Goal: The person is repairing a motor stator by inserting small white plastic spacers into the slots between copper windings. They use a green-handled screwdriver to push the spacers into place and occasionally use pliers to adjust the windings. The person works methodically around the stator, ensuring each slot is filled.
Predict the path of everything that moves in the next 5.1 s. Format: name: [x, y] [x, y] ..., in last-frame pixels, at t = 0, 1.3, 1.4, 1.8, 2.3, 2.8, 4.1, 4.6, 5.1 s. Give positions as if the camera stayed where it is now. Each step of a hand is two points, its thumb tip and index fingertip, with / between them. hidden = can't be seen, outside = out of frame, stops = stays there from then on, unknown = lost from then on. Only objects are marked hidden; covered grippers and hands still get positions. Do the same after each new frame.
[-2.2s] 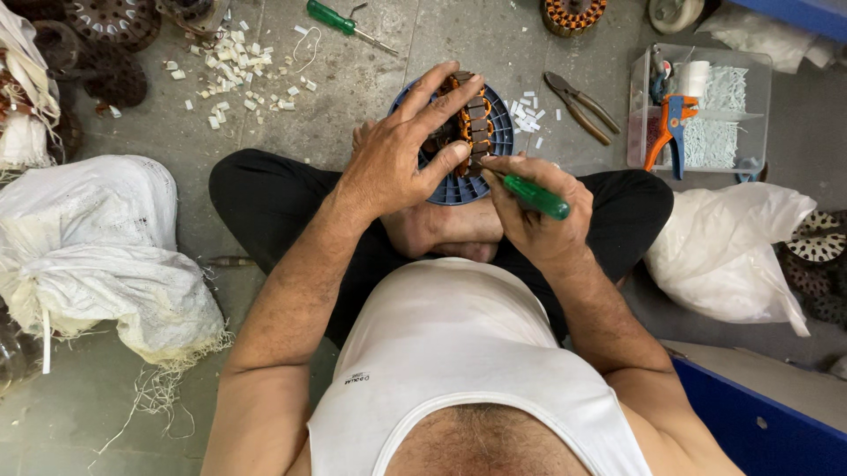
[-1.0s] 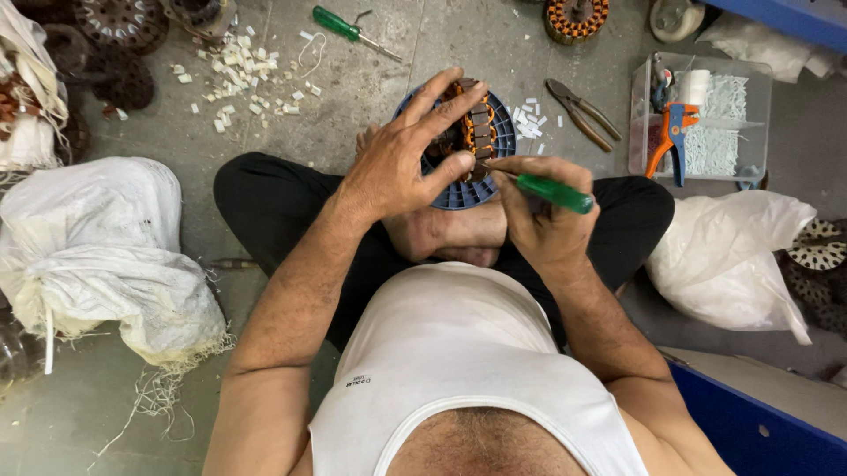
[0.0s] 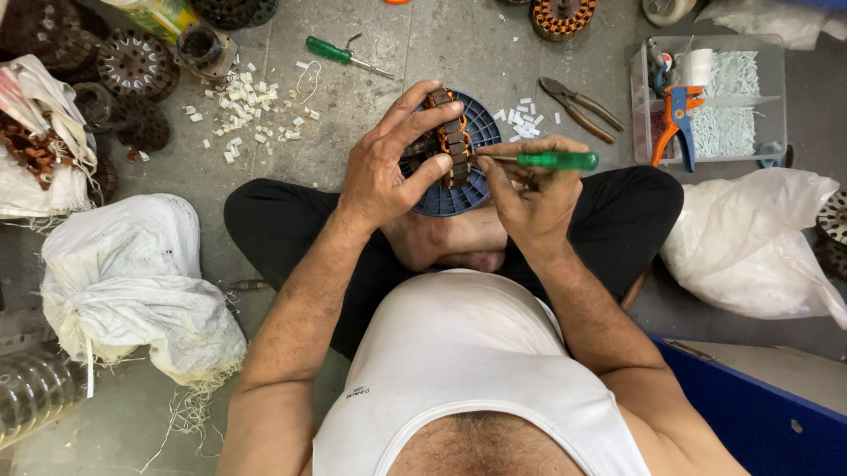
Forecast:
green-handled screwdriver: [539, 159] [549, 193] [544, 182] [526, 167] [540, 141] [539, 141] [552, 130] [559, 134] [559, 134]
left hand: [446, 166]/[454, 112] [457, 182]/[439, 122] [460, 185]/[437, 145] [462, 186]/[434, 165] [462, 185]/[430, 169] [461, 186]/[432, 171] [421, 177]/[404, 166] [483, 232]/[488, 227] [472, 238]/[471, 222]
right hand: [488, 158]/[530, 145] [495, 173]/[536, 169] [490, 168]/[534, 161] [478, 157]/[515, 148] [486, 148]/[527, 129] [485, 149]/[523, 128] [545, 155]/[550, 145] [506, 240]/[512, 231] [490, 237]/[490, 221]

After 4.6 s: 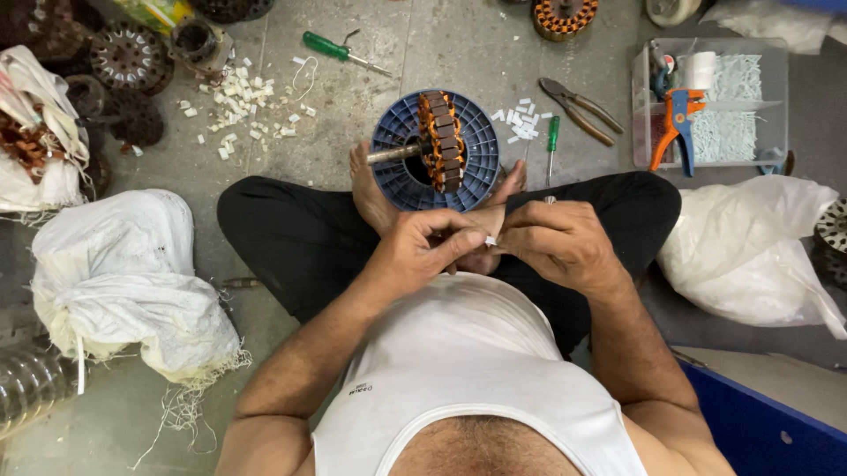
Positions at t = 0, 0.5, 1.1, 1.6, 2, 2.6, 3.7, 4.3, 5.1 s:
small white plastic spacer: [490, 241] [474, 237] [473, 226] [473, 158] [469, 156] [464, 154] [465, 156] [461, 164] hidden
left hand: [478, 238]/[484, 232] [467, 243]/[466, 228] [466, 230]/[467, 219] [445, 165]/[448, 115] [446, 166]/[449, 117] [443, 164]/[447, 122] [442, 172]/[447, 129] [440, 173]/[446, 128] [451, 207]/[433, 92]
right hand: [502, 247]/[508, 237] [486, 243]/[485, 227] [486, 227]/[487, 213] [479, 171]/[483, 154] [476, 168]/[484, 155] [474, 166]/[478, 152] [477, 158]/[476, 144] [466, 160]/[470, 152] [533, 142]/[543, 129]

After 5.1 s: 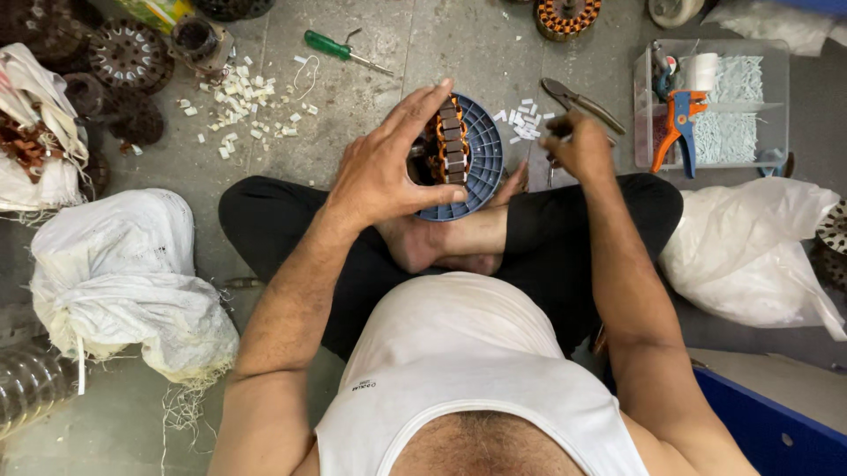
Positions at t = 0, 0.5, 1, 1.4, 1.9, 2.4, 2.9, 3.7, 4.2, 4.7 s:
green-handled screwdriver: [551, 164] [558, 139] [594, 156] [553, 186] [526, 204] [537, 177] [546, 209] [549, 210] [523, 196] [450, 188]
left hand: [462, 205]/[447, 89] [468, 204]/[462, 102] [461, 173]/[466, 103] [455, 173]/[466, 114] [452, 175]/[469, 114] [452, 171]/[467, 117] [453, 173]/[469, 117] [456, 176]/[468, 114] [473, 197]/[468, 115] [473, 194]/[466, 113]
right hand: [542, 141]/[552, 128] [559, 155]/[583, 127] [562, 162]/[591, 146] [505, 181]/[552, 166] [488, 182]/[531, 178] [494, 171]/[539, 162] [501, 185]/[538, 185] [501, 186]/[535, 180] [480, 176]/[513, 171] [466, 180]/[462, 163]

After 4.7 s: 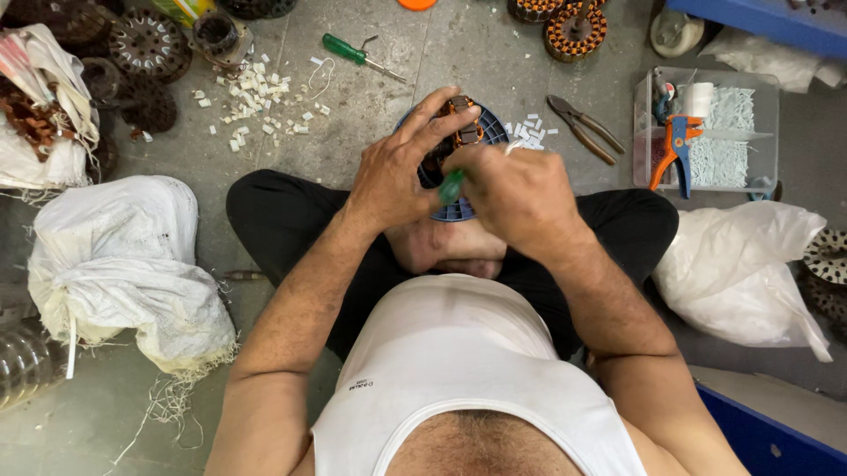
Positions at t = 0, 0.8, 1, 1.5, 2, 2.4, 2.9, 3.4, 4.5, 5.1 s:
green-handled screwdriver: [454, 184] [567, 172] [567, 173] [577, 173] [596, 150] [581, 168] [617, 112] [579, 132] [586, 131] [586, 131]
left hand: [473, 193]/[471, 114] [480, 198]/[453, 170] [483, 195]/[454, 171] [480, 196]/[455, 172] [480, 197]/[457, 172] [480, 194]/[458, 169] [478, 191]/[453, 157] [430, 155]/[411, 134] [399, 182]/[382, 170] [479, 257]/[481, 234]
right hand: [470, 178]/[467, 160] [506, 169]/[537, 158] [506, 169]/[538, 159] [503, 169]/[537, 160] [513, 161]/[554, 144] [505, 168]/[542, 159] [565, 165]/[584, 132] [542, 148]/[548, 142] [553, 135]/[561, 130] [500, 250]/[493, 234]

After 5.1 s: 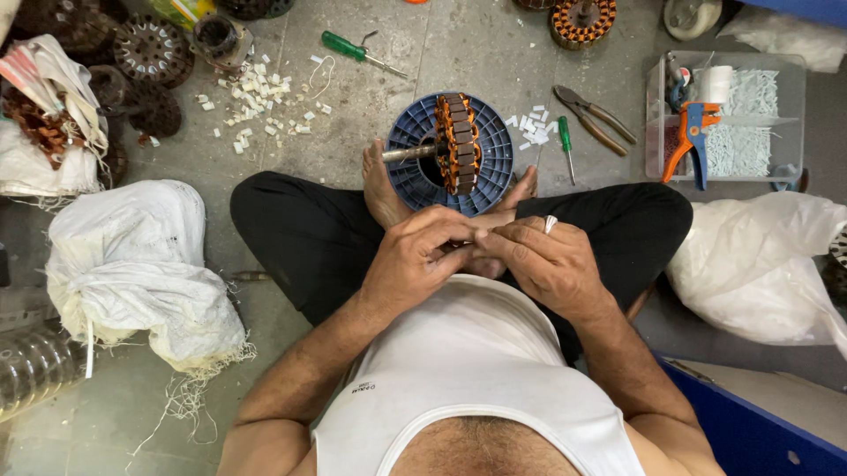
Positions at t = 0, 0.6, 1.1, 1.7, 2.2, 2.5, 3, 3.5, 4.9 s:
small white plastic spacer: hidden [479, 256] [485, 181] [482, 159] stops
left hand: [473, 257]/[474, 233] [473, 256]/[472, 250] [471, 193]/[464, 161] [456, 167]/[465, 116] [455, 167]/[466, 116] [455, 167]/[468, 118] [454, 168]/[467, 118] [458, 168]/[471, 117] [456, 184]/[464, 116]
right hand: [494, 249]/[486, 233] [481, 259]/[496, 247] [496, 189]/[498, 169] [487, 168]/[498, 158] [484, 169]/[494, 164] [485, 167]/[492, 161] [487, 166]/[489, 154] [478, 164]/[483, 152] [483, 154]/[492, 144]

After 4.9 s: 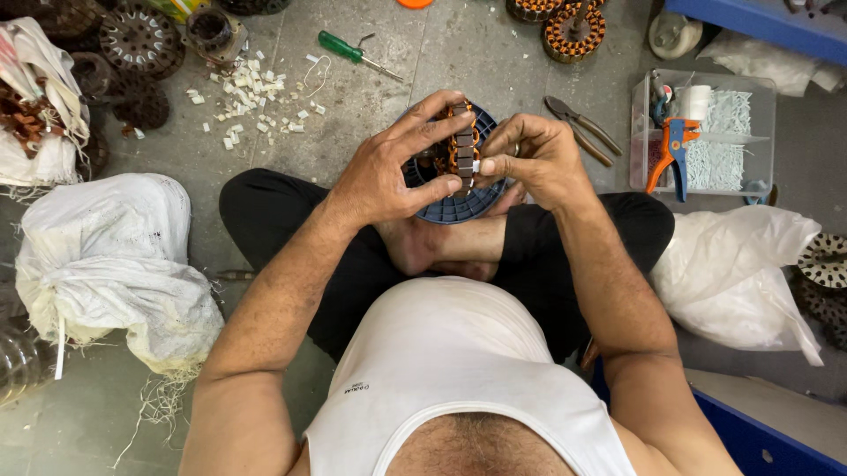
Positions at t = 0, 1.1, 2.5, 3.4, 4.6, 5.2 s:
green-handled screwdriver: hidden hidden hidden hidden [562, 132] [559, 197]
right hand: [484, 161]/[493, 152] [475, 159]/[485, 153] [478, 167]/[487, 157] [479, 165]/[487, 151] [554, 164]/[565, 148] [508, 198]/[539, 183]

